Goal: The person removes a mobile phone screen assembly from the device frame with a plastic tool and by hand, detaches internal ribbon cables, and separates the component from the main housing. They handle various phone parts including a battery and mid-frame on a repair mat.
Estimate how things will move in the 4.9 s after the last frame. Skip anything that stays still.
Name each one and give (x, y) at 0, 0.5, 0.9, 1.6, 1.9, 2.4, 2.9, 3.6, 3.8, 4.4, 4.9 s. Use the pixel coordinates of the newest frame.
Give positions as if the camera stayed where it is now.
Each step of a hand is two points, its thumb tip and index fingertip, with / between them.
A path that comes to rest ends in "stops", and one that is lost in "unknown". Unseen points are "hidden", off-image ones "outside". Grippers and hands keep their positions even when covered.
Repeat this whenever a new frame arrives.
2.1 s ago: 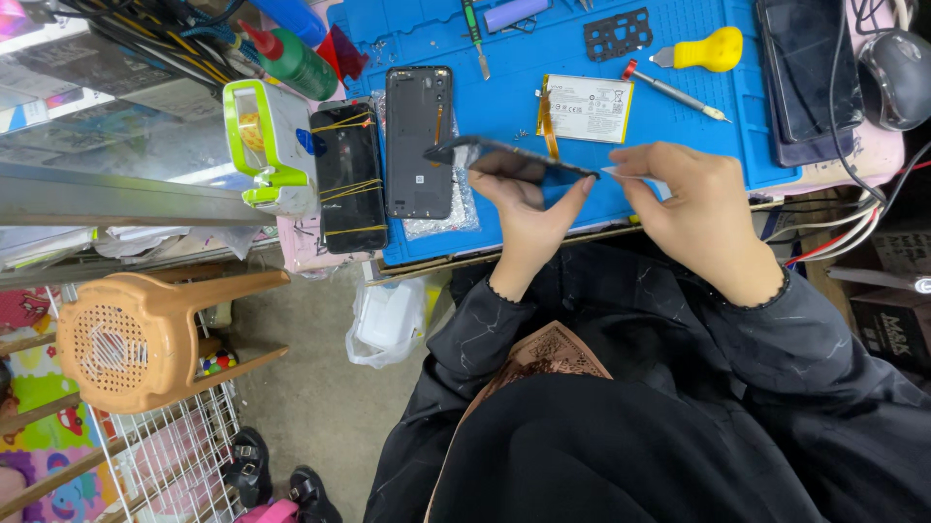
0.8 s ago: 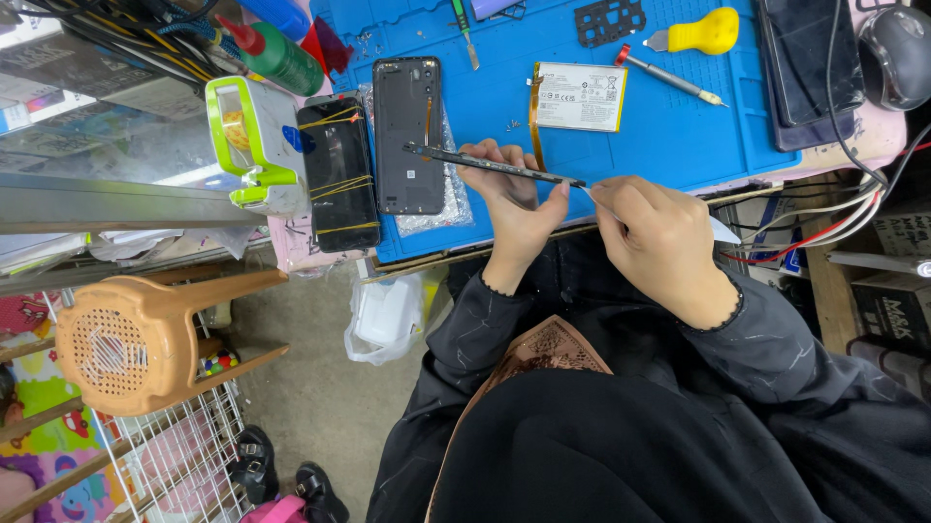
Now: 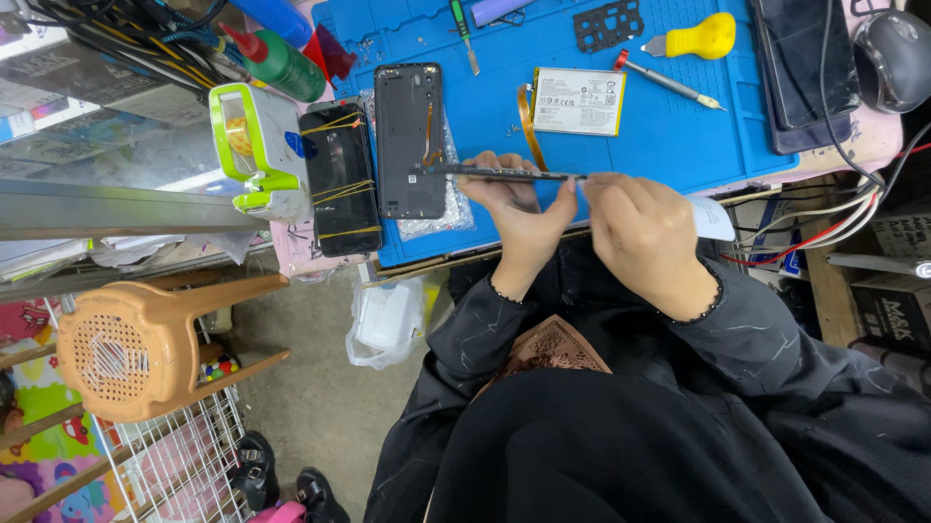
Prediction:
phone mid-frame: (498, 171) (504, 139) (518, 132) (517, 143) (515, 150) (497, 144) (495, 152) (494, 166) (501, 156) (537, 142) (547, 132)
phone screen with ribbon cable: (498, 176) (505, 154) (512, 136) (513, 148) (511, 154) (495, 148) (494, 158) (494, 171) (500, 162) (533, 147) (544, 134)
white plastic Full Glass card: (707, 219) (630, 194) (610, 204) (605, 199) (605, 199) (642, 223) (610, 221) (607, 233) (647, 228) (627, 218) (618, 211)
left hand: (569, 186)/(493, 160) (516, 184)/(520, 114) (545, 178)/(529, 113) (546, 205)/(519, 114) (549, 203)/(509, 117) (551, 168)/(464, 116) (567, 171)/(447, 123) (573, 186)/(448, 144) (563, 203)/(458, 137) (583, 196)/(506, 126) (595, 196)/(500, 115)
right hand: (591, 198)/(592, 196) (591, 219)/(592, 169) (576, 221)/(563, 174) (583, 224)/(559, 186) (585, 223)/(561, 186) (610, 213)/(608, 201) (606, 217)/(603, 206) (602, 216)/(604, 208) (614, 203)/(618, 197) (611, 207)/(604, 200) (612, 189)/(615, 180)

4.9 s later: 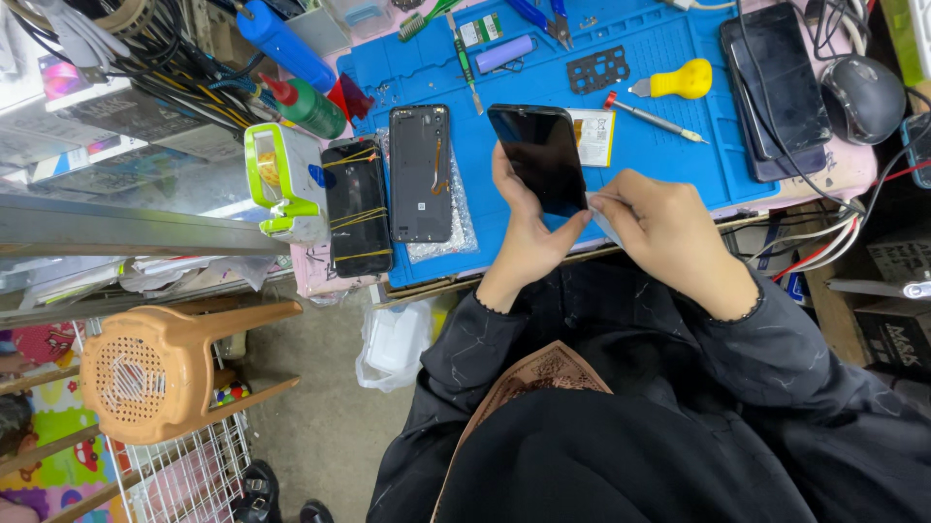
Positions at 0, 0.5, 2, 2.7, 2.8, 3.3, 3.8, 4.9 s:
phone mid-frame: (541, 157) (559, 170) (552, 154) (525, 154) (526, 153) (533, 158) stops
phone screen with ribbon cable: (538, 158) (556, 173) (549, 157) (519, 159) (520, 158) (530, 161) (536, 168) (535, 179)
white plastic Full Glass card: (607, 225) (625, 242) (593, 209) (596, 235) (596, 234) (580, 193) (588, 192) (585, 201)
left hand: (587, 214)/(499, 142) (594, 230)/(516, 153) (575, 212)/(526, 121) (573, 205)/(499, 127) (572, 203)/(496, 126) (585, 196)/(504, 129) (594, 192)/(505, 139) (590, 211)/(507, 144)
right hand: (600, 205)/(603, 198) (598, 194)/(603, 187) (581, 193)/(606, 191) (585, 206)/(602, 203) (583, 207)/(600, 201) (589, 197)/(615, 200) (592, 202)/(620, 217) (587, 207)/(583, 193)

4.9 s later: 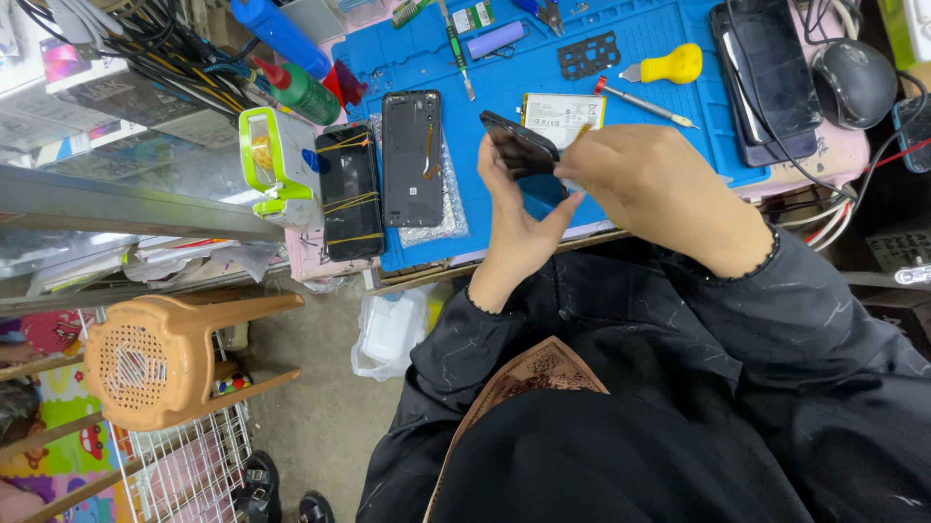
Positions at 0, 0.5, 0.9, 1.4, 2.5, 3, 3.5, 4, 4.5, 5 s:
phone mid-frame: (525, 147) (526, 151) (530, 149) (550, 142) (550, 158) (532, 180) (533, 179) (513, 172) (538, 178) (562, 170)
phone screen with ribbon cable: (525, 163) (525, 170) (527, 168) (545, 162) (540, 164) (523, 175) (524, 175) (502, 170) (507, 177) (514, 186)
white plastic Full Glass card: (572, 180) (552, 178) (555, 184) (592, 174) (553, 198) (610, 208) (562, 117) (558, 97) stops
left hand: (580, 195)/(497, 128) (577, 187)/(501, 126) (578, 182)/(512, 123) (581, 184)/(522, 124) (551, 170)/(539, 114) (527, 177)/(520, 117) (527, 178)/(496, 113) (515, 180)/(481, 120) (528, 184)/(505, 115) (508, 187)/(484, 127)
right hand: (574, 186)/(570, 171) (581, 193)/(569, 178) (583, 189)/(577, 184) (579, 186)/(587, 170) (558, 221)/(577, 211) (611, 167)/(647, 164) (576, 159)/(562, 82) (527, 241)/(492, 169) (541, 220)/(535, 182) (565, 208)/(570, 152)

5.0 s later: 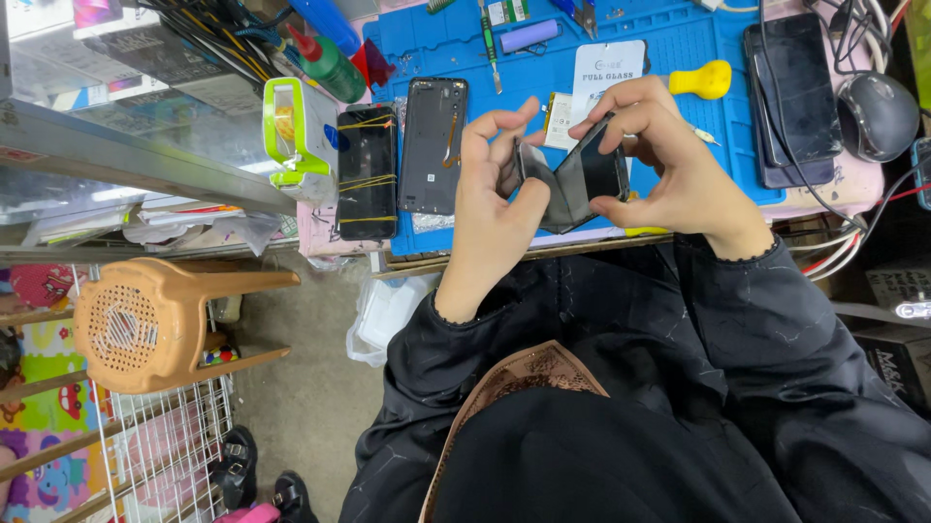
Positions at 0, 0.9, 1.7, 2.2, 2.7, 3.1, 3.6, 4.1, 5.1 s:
phone mid-frame: (594, 171) (593, 159) (647, 133) (645, 128) (678, 122) (649, 140) (638, 154) (632, 159) (585, 197)
phone screen with ribbon cable: (541, 183) (535, 171) (494, 183) (489, 177) (483, 176) (478, 145) (382, 153) (379, 52) (381, 126)
left hand: (535, 184)/(518, 120) (577, 214)/(539, 143) (489, 191)/(479, 149) (503, 180)/(468, 135) (489, 162)/(482, 121) (470, 141)/(442, 123) (366, 146)/(337, 111) (356, 40)/(333, 5) (542, 182)/(545, 157)
right hand: (591, 210)/(604, 154) (575, 198)/(577, 119) (711, 111)/(658, 74) (718, 115)/(673, 75) (785, 87)/(688, 55) (731, 87)/(640, 96) (701, 99)/(631, 96) (692, 99)/(626, 95) (588, 144)/(571, 158)

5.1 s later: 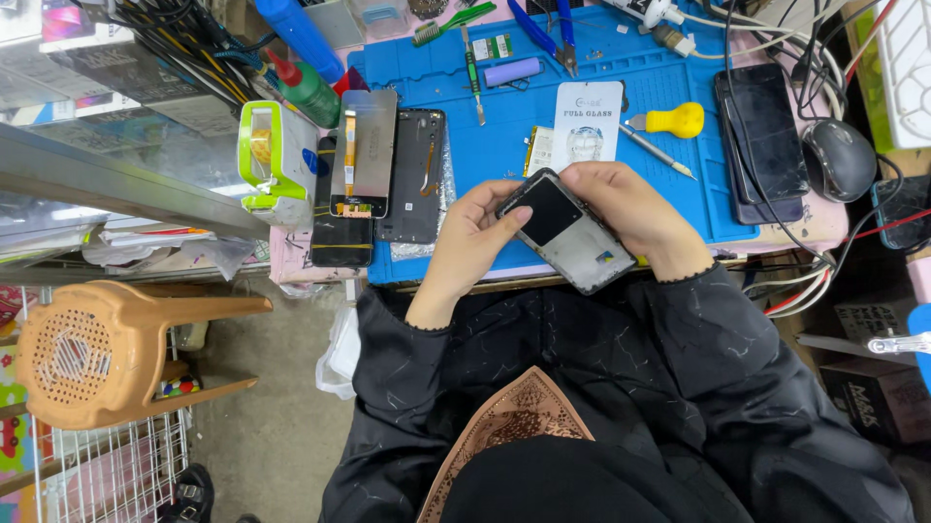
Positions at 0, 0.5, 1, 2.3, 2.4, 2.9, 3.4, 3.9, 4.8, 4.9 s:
phone mid-frame: (567, 230) (578, 248) (570, 256) (580, 218) (609, 223) (591, 227) (572, 207) stops
white plastic Full Glass card: (585, 137) (585, 137) (585, 137) (585, 137) (585, 137) (585, 137) (585, 137) (613, 88) (802, 135) (797, 110)
white phone battery: (541, 151) (541, 151) (541, 151) (541, 151) (541, 151) (574, 158) (560, 127) stops
left hand: (525, 213)/(529, 189) (528, 230)/(535, 207) (510, 298)/(512, 291) (528, 251)/(489, 193) (528, 236)/(507, 186) (558, 190)/(571, 134) (560, 158)/(554, 118) (554, 224)/(541, 167) (546, 246)/(520, 174) (546, 243)/(520, 175)
right hand: (570, 178)/(554, 191) (572, 219)/(566, 214) (581, 187)/(621, 139) (653, 221)/(654, 177) (681, 223)/(681, 184) (662, 225)/(660, 193) (637, 207)/(637, 177) (604, 134)/(643, 82) (843, 175)/(841, 148) (792, 159)/(785, 134)

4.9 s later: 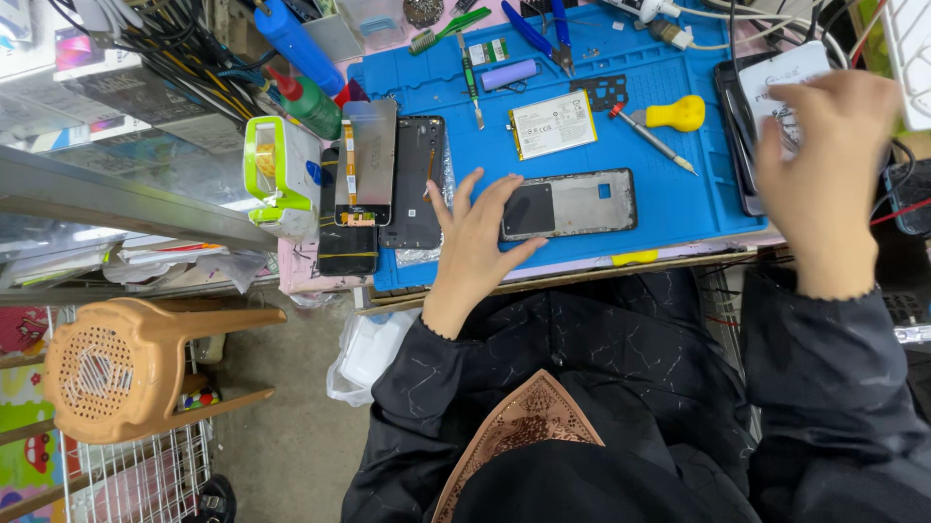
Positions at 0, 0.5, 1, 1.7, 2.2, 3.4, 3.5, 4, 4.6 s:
phone mid-frame: (567, 205) (582, 206) (587, 203) (577, 208) stops
white plastic Full Glass card: (786, 99) (797, 127) stops
thin metal blade tool: hidden hidden hidden hidden (640, 22) (591, 215) (726, 211) (633, 170) (631, 172)
left hand: (546, 245)/(516, 180) (565, 252)/(534, 181) (599, 255)/(582, 204) (541, 231)/(537, 201) (526, 221)/(509, 193) (577, 228)/(572, 209) (581, 237)/(576, 199) (602, 269)/(598, 213) (595, 266)/(602, 206)
right hand: (788, 148)/(779, 124) (659, 142)/(656, 126) (672, 128)/(655, 115) (592, 52)/(585, 35) (679, 43)/(673, 42) (610, 233)/(591, 212) (641, 213)/(622, 195) (650, 179)/(634, 164) (656, 184)/(633, 168)

